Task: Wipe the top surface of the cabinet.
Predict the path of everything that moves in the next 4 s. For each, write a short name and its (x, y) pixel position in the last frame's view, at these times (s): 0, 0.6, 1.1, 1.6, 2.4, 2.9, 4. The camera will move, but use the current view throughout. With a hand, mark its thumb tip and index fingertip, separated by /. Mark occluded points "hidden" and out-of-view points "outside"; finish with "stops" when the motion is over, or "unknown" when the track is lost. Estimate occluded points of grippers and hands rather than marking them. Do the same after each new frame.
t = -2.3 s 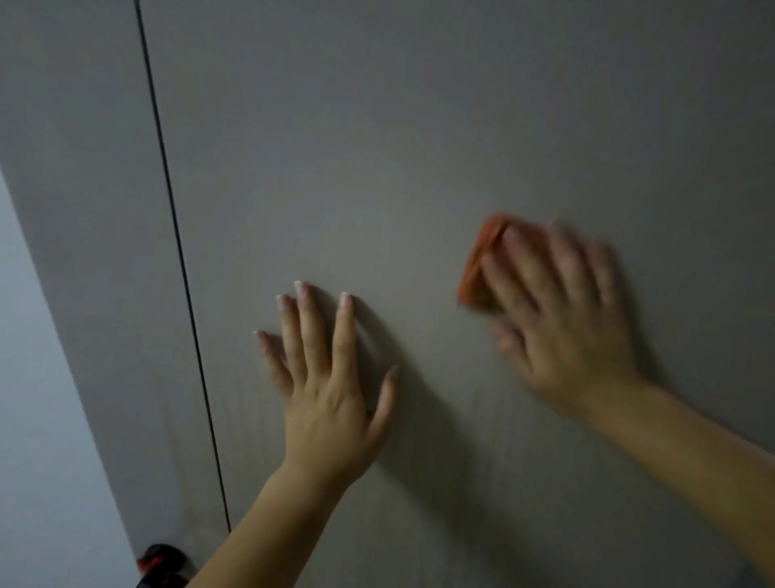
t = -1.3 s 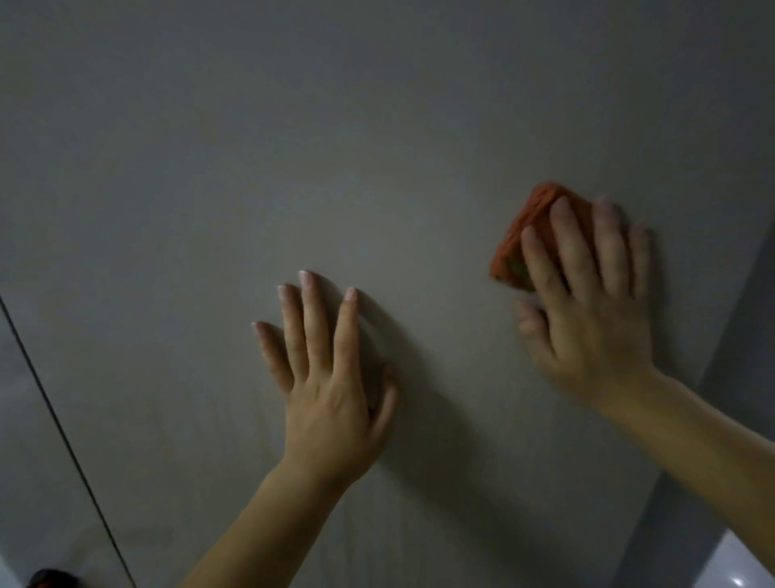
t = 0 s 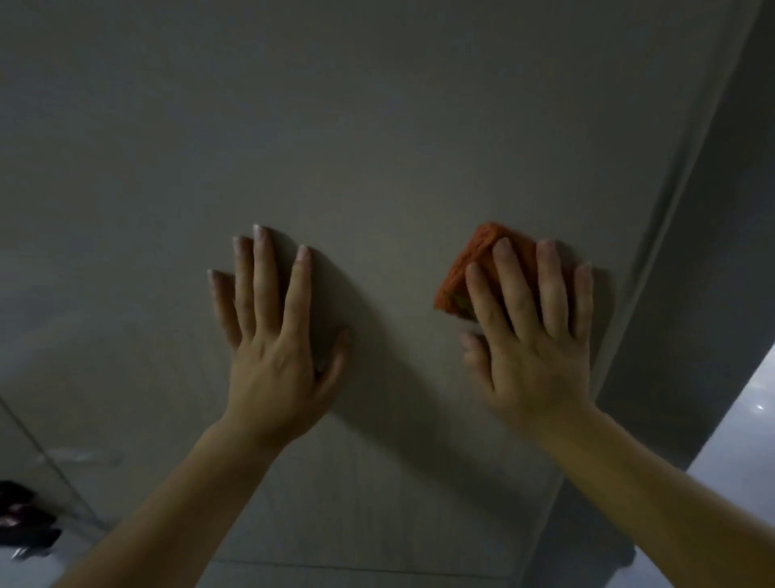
folded orange cloth: (489, 274) (367, 334) (214, 318) (74, 282) outside outside (105, 433)
left hand: (343, 320)/(293, 246) (274, 374)/(232, 305) (134, 375)/(85, 307) (36, 394)/outside (97, 444)/(49, 403) (106, 461)/(47, 432) (147, 493)/(89, 465)
right hand: (470, 320)/(484, 256) (364, 377)/(346, 321) (219, 358)/(177, 300) (96, 330)/(27, 269) outside outside (121, 462)/(89, 412)

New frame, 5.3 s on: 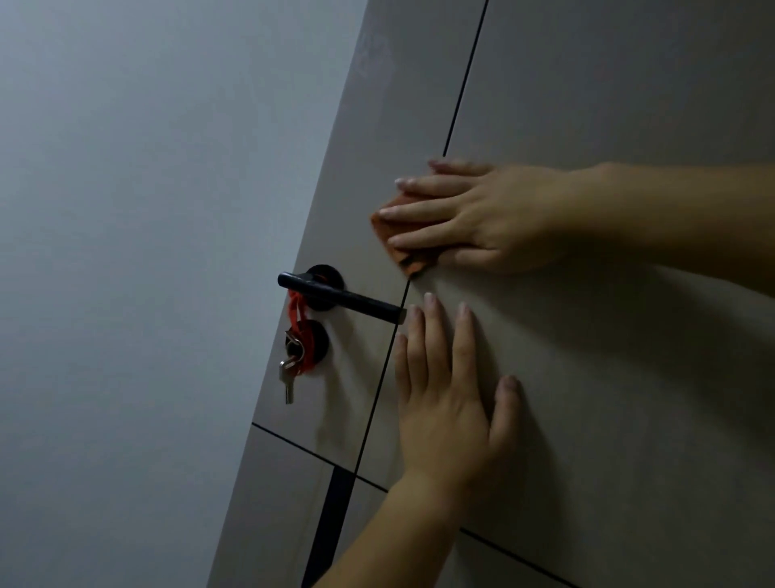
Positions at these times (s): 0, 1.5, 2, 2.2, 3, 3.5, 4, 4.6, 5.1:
folded orange cloth: (412, 230) outside outside (725, 65) outside outside outside outside outside
left hand: (506, 375)/(460, 307) (597, 393)/(568, 307) (625, 384)/(580, 296) (632, 387)/(584, 298) outside outside outside outside outside
right hand: (435, 256)/(383, 236) outside (770, 62)/outside (691, 120)/(705, 40) outside outside outside outside outside

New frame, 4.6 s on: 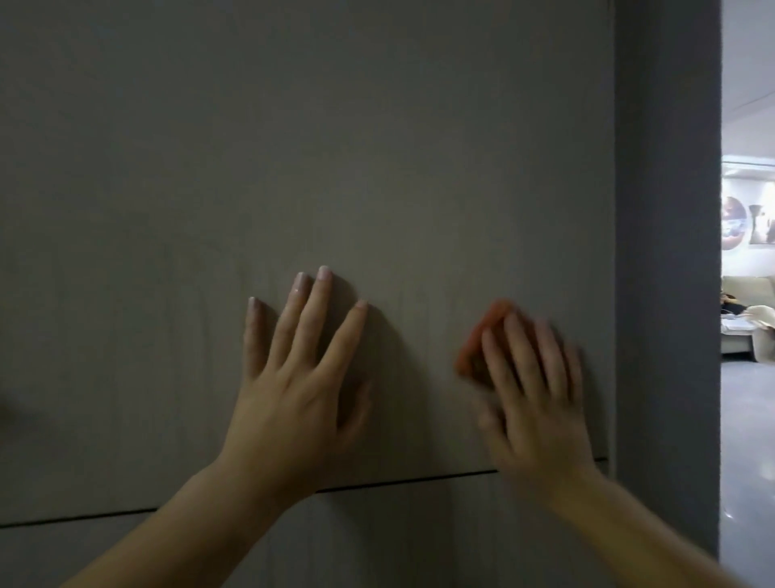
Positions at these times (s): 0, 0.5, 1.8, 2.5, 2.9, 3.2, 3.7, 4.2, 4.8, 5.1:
folded orange cloth: (496, 346) (410, 250) (504, 345) (430, 382) (283, 392) (253, 442) (208, 384) (122, 293) outside outside
left hand: (362, 380)/(351, 306) (318, 388)/(310, 318) (323, 454)/(308, 372) (291, 461)/(283, 380) (187, 455)/(177, 373) (153, 456)/(117, 365) (123, 438)/(86, 352) (37, 445)/outside outside outside
right hand: (473, 391)/(485, 327) (398, 301)/(406, 233) (480, 384)/(507, 326) (402, 429)/(432, 365) (277, 438)/(256, 370) (241, 500)/(211, 432) (207, 432)/(174, 367) (119, 348)/(92, 279) outside (1, 367)/outside

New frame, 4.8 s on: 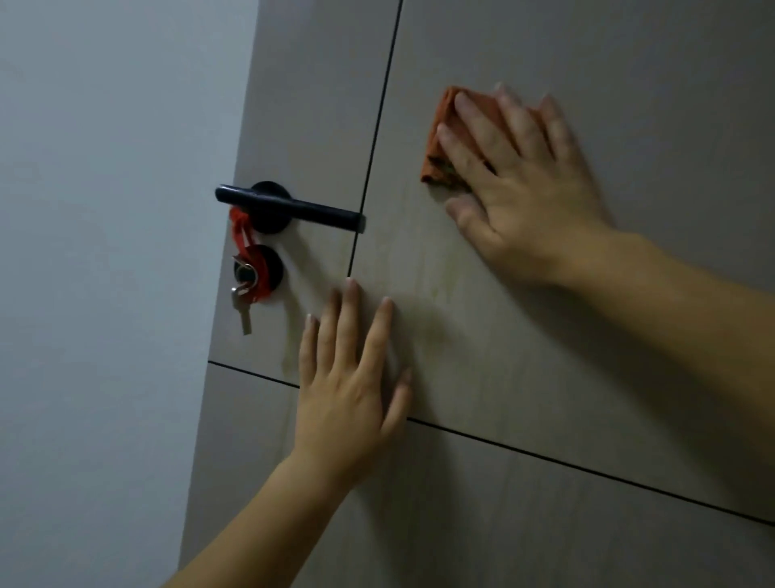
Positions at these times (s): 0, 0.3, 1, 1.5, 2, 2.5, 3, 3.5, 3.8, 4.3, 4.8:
folded orange cloth: (472, 138) (433, 253) (364, 111) (373, 281) (334, 359) (408, 349) (490, 291) (608, 369) (674, 381) outside outside
left hand: (405, 373)/(380, 301) (380, 373)/(350, 304) (352, 378)/(330, 313) (329, 399)/(304, 339) (311, 416)/(282, 360) (322, 415)/(295, 359) (381, 424)/(350, 359) (459, 466)/(456, 389) (495, 477)/(488, 399) (624, 532)/(639, 452) outside/(684, 538)
right hand: (450, 196)/(448, 124) (439, 297)/(411, 240) (353, 165)/(335, 98) (365, 332)/(355, 266) (344, 399)/(314, 344) (406, 387)/(390, 328) (472, 341)/(482, 274) (578, 420)/(604, 350) (648, 428)/(670, 360) (750, 485)/outside outside

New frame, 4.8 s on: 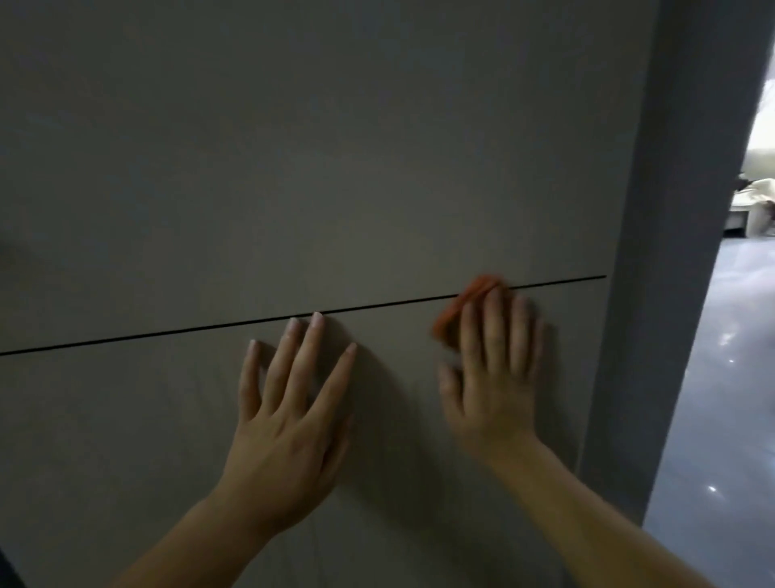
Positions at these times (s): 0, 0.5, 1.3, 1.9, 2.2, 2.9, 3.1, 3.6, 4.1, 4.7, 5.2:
folded orange cloth: (473, 313) (498, 359) (385, 397) (334, 318) (304, 398) (203, 438) (154, 363) (34, 380) outside outside outside
left hand: (345, 410)/(343, 345) (341, 427)/(335, 360) (330, 425)/(321, 360) (241, 446)/(214, 368) (228, 446)/(203, 375) (133, 462)/(77, 400) (100, 469)/(39, 410) (7, 493)/outside outside outside outside
right hand: (441, 356)/(475, 298) (465, 393)/(501, 344) (371, 441)/(368, 388) (316, 366)/(325, 303) (298, 434)/(275, 383) (209, 478)/(169, 427) (161, 412)/(126, 352) (49, 441)/outside (28, 479)/outside outside outside

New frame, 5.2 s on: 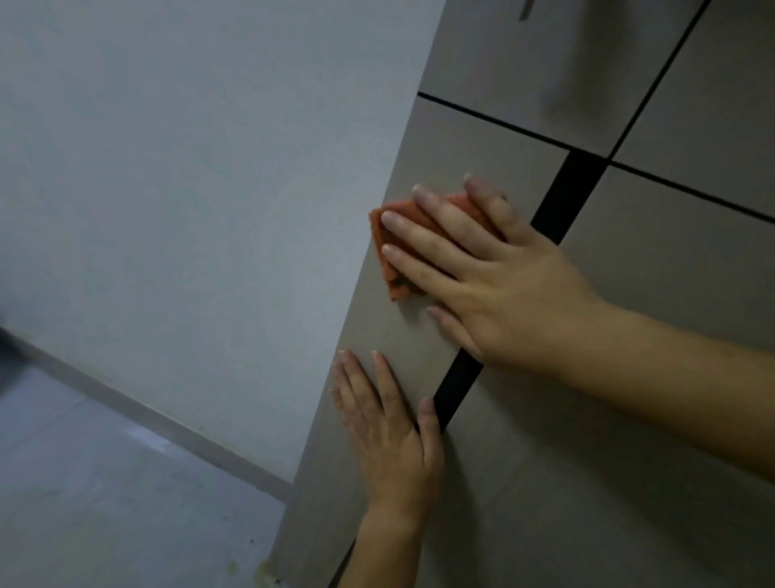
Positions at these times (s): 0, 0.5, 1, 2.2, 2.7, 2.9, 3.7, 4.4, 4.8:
folded orange cloth: (424, 244) (405, 342) (472, 406) (679, 510) outside outside outside outside outside
left hand: (420, 390)/(369, 350) (407, 422)/(354, 385) (406, 430)/(358, 390) (583, 479)/(573, 391) (691, 541)/(702, 451) (727, 566)/(742, 477) outside outside outside
right hand: (431, 291)/(402, 226) (432, 384)/(383, 342) (495, 434)/(456, 388) (648, 537)/(672, 482) outside outside outside outside outside

